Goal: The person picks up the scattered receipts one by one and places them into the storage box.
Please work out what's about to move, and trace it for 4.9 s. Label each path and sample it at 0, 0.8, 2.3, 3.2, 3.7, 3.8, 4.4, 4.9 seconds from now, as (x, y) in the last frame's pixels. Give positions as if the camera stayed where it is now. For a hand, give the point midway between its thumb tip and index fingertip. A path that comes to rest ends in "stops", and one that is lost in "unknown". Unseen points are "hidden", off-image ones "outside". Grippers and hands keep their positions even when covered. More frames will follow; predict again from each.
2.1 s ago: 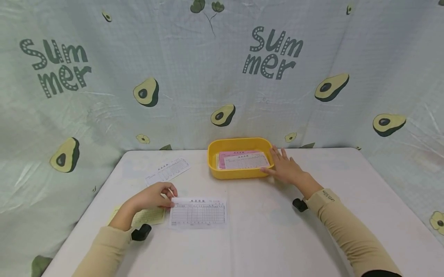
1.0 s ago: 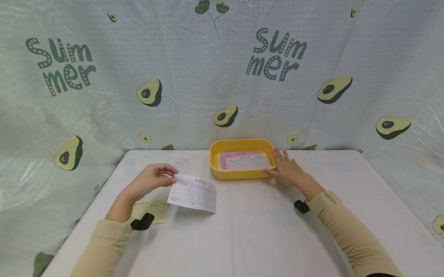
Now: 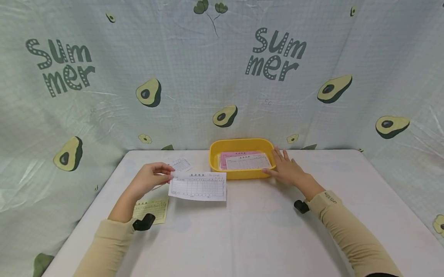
white paper receipt: (198, 186) (213, 167) (240, 158) (243, 163) stops
left hand: (171, 175) (184, 160) (218, 149) (213, 145) (202, 146) (198, 147) (166, 154) (147, 163)

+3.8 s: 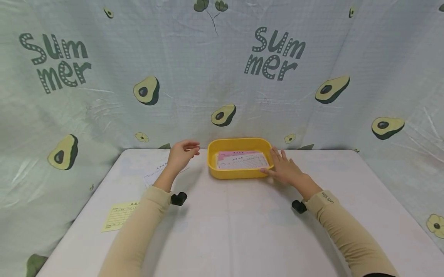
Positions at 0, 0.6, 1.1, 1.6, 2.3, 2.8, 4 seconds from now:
white paper receipt: (155, 174) (155, 174) (155, 174) (155, 174) (167, 170) stops
left hand: (196, 146) (164, 153) (145, 162) (139, 171) (143, 175) (141, 177) (141, 180)

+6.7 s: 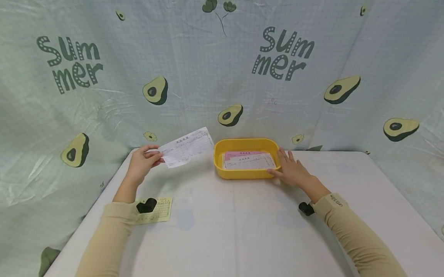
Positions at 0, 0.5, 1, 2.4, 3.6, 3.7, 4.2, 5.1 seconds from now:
white paper receipt: (186, 148) (204, 149) (225, 153) (244, 157) stops
left hand: (158, 150) (177, 149) (198, 150) (223, 148) (219, 144) (218, 143) (205, 150) (169, 166)

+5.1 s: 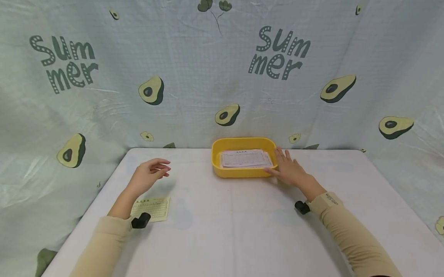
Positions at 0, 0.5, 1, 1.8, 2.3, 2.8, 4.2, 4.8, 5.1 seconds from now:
yellow paper receipt: (148, 210) (148, 210) (148, 210) (140, 213) (138, 212) (138, 213) (135, 215) (135, 213) (135, 211)
left hand: (166, 166) (141, 177) (125, 191) (121, 205) (120, 207) (118, 207) (116, 208) (118, 207) (115, 203)

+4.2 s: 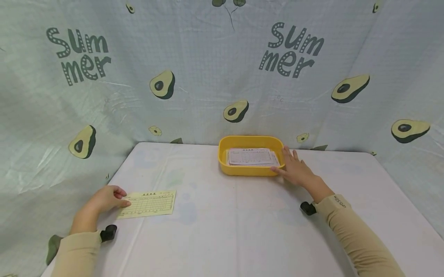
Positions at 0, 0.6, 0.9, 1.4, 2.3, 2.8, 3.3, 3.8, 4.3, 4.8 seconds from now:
yellow paper receipt: (147, 204) (147, 204) (146, 204) (148, 197) (171, 170) (193, 157) (211, 150) (231, 150) (244, 150) hidden
left hand: (124, 200) (126, 199) (123, 195) (124, 186) (146, 162) (167, 151) (184, 144) (205, 143) (219, 143) unknown

